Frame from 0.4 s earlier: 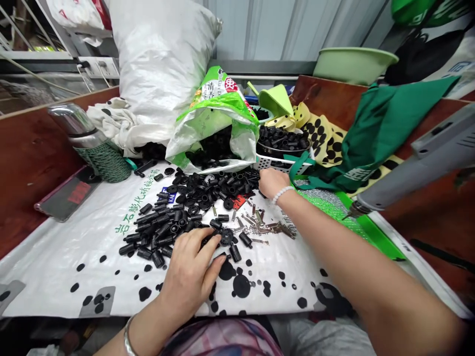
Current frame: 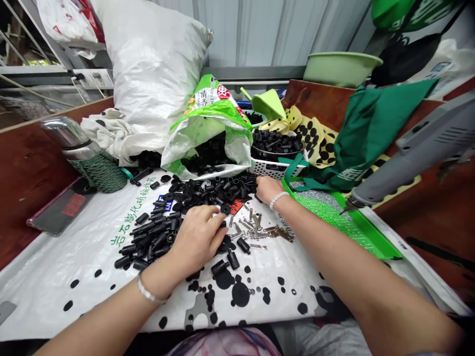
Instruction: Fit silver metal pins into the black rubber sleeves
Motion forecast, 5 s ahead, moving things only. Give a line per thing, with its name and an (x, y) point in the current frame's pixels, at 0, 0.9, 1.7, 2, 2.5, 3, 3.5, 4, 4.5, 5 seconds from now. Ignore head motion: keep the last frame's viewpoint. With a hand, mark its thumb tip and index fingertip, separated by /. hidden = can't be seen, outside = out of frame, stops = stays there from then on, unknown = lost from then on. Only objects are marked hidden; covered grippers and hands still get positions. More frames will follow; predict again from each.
black rubber sleeve: hidden (269, 210) (245, 269) (244, 272) (248, 281) (245, 277) (240, 273) (243, 247) (245, 243) hidden
small dark pin: hidden (283, 208) (253, 263) hidden hidden hidden hidden hidden hidden hidden
left hand: (225, 228)/(226, 219) (271, 216)/(267, 213) (250, 280)/(254, 265) (248, 280)/(255, 272) (247, 288)/(254, 278) (243, 282)/(248, 267) (239, 281)/(245, 266) (246, 263)/(245, 253) (249, 249)/(247, 239) (226, 207)/(228, 206)
right hand: (255, 189)/(257, 184) (288, 215)/(277, 198) (261, 267)/(255, 262) (262, 275)/(252, 271) (261, 285)/(254, 287) (255, 280)/(255, 289) (248, 276)/(248, 278) (264, 247)/(261, 244) (249, 200)/(247, 201) (252, 197)/(249, 198)

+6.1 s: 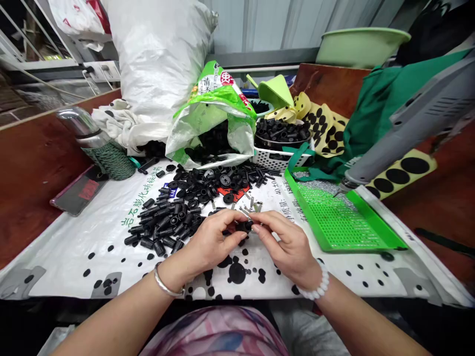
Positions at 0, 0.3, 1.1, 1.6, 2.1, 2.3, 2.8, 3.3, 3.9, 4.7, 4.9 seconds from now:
black rubber sleeve: (243, 226) (239, 231) (235, 258) (234, 237) (241, 233) (240, 239) (243, 261) (255, 279) (257, 257) (266, 237) (273, 240)
left hand: (244, 233)/(249, 221) (243, 236)/(250, 225) (240, 264)/(248, 255) (237, 243)/(243, 232) (245, 243)/(250, 229) (244, 247)/(252, 236) (250, 270)/(258, 261) (261, 281)/(262, 288) (257, 265)/(264, 256) (269, 246)/(275, 234) (264, 245)/(275, 229)
right hand: (258, 228)/(247, 218) (255, 235)/(247, 232) (251, 261)/(245, 266) (250, 242)/(245, 235) (256, 237)/(252, 240) (257, 243)/(251, 247) (261, 269)/(257, 274) (267, 281)/(258, 284) (267, 263)/(262, 268) (276, 251)/(271, 235) (268, 250)/(258, 239)

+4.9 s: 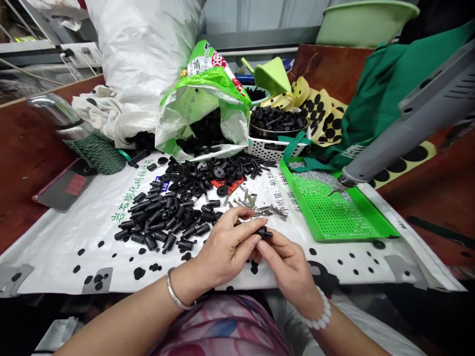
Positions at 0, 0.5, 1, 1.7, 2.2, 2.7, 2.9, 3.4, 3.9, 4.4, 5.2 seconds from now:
black rubber sleeve: (263, 233) (261, 230) (254, 235) (254, 240) (250, 255) (242, 228) (246, 231) stops
black rubber sleeve: hidden hidden hidden hidden hidden hidden hidden hidden hidden (242, 176) (236, 226)
small dark pin: hidden hidden hidden hidden hidden hidden hidden hidden (261, 186) (269, 211) (246, 226)
left hand: (255, 238)/(267, 221) (241, 238)/(249, 223) (246, 235)/(250, 229) (245, 232)/(239, 244) (248, 243)/(237, 251) (225, 219)/(223, 221) (221, 220)/(221, 221) (193, 216)/(195, 218) (228, 184)/(230, 184) (242, 182)/(241, 177) (234, 232)/(244, 222)
right hand: (259, 242)/(250, 232) (261, 236)/(259, 229) (255, 245)/(252, 233) (258, 248)/(249, 236) (251, 249)/(243, 255) (245, 235)/(245, 229) (244, 201)/(246, 200) (244, 175)/(241, 173) (261, 189)/(253, 184) (279, 213)/(274, 208) (251, 231)/(244, 227)

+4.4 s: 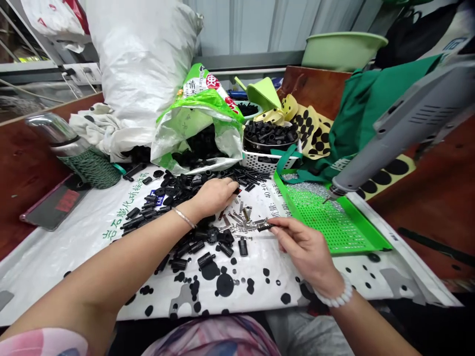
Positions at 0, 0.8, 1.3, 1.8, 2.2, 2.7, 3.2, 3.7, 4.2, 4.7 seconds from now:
black rubber sleeve: (237, 190) (230, 244) (232, 249) (224, 275) (223, 297) (225, 281) (228, 286) (224, 264) (230, 262) (225, 264)
small dark pin: (263, 226) (240, 243) hidden hidden hidden hidden hidden hidden hidden hidden
left hand: (237, 195)/(236, 190) (229, 251)/(238, 240) (222, 256)/(232, 243) (225, 277)/(235, 276) (222, 295)/(225, 319) (225, 286)/(235, 288) (224, 295)/(233, 281) (222, 269)/(233, 262) (218, 270)/(225, 248) (213, 269)/(217, 265)
right hand: (273, 228)/(268, 223) (246, 249)/(238, 245) (235, 251)/(242, 266) (240, 279)/(233, 282) (237, 304)/(237, 305) (241, 284)/(238, 296) (235, 280)/(244, 301) (237, 259)/(243, 279) (231, 271)/(227, 255) (230, 271)/(226, 259)

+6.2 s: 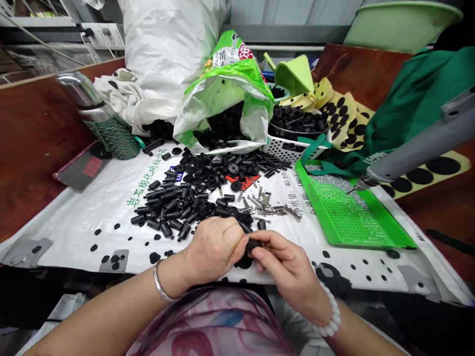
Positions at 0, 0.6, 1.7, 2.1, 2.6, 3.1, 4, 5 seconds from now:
black rubber sleeve: (254, 246) (250, 242) (260, 238) (277, 224) (270, 226) stops
small dark pin: hidden hidden hidden hidden hidden hidden (283, 203) (261, 227)
left hand: (246, 237)/(237, 246) (240, 223)/(231, 246) (250, 227)/(247, 232) (237, 218)/(238, 213) (225, 221)/(228, 217) (209, 210)/(212, 209) (248, 172)/(248, 171) (251, 235)/(262, 225)
right hand: (253, 248)/(245, 242) (254, 246)/(249, 237) (261, 244)/(258, 235) (275, 226)/(278, 223) (273, 184)/(274, 185) (265, 176)/(267, 170) (288, 208)/(285, 205) (266, 231)/(259, 224)

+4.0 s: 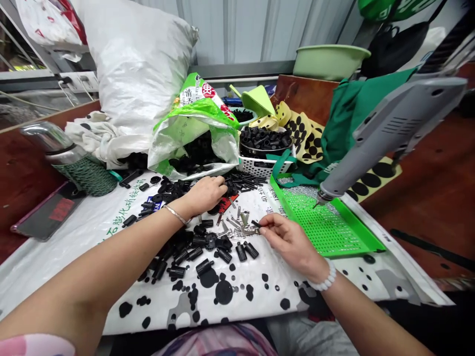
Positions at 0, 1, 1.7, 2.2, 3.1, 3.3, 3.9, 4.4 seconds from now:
black rubber sleeve: hidden (219, 259) (221, 276) (221, 262) (224, 268) (222, 270) (221, 274) (220, 283)
small dark pin: (257, 224) (230, 257) hidden hidden hidden hidden hidden hidden
left hand: (223, 196)/(224, 194) (221, 268)/(231, 255) (219, 283)/(229, 272) (221, 269)/(229, 253) (214, 267)/(222, 263) (209, 275)/(211, 275) (210, 266)/(207, 283) (212, 274)/(206, 284)
right hand: (261, 228)/(259, 226) (236, 261)/(228, 254) (234, 278)/(228, 281) (234, 267)/(230, 262) (227, 279)/(224, 265) (227, 280)/(223, 266) (225, 280)/(215, 272) (220, 286)/(216, 280)

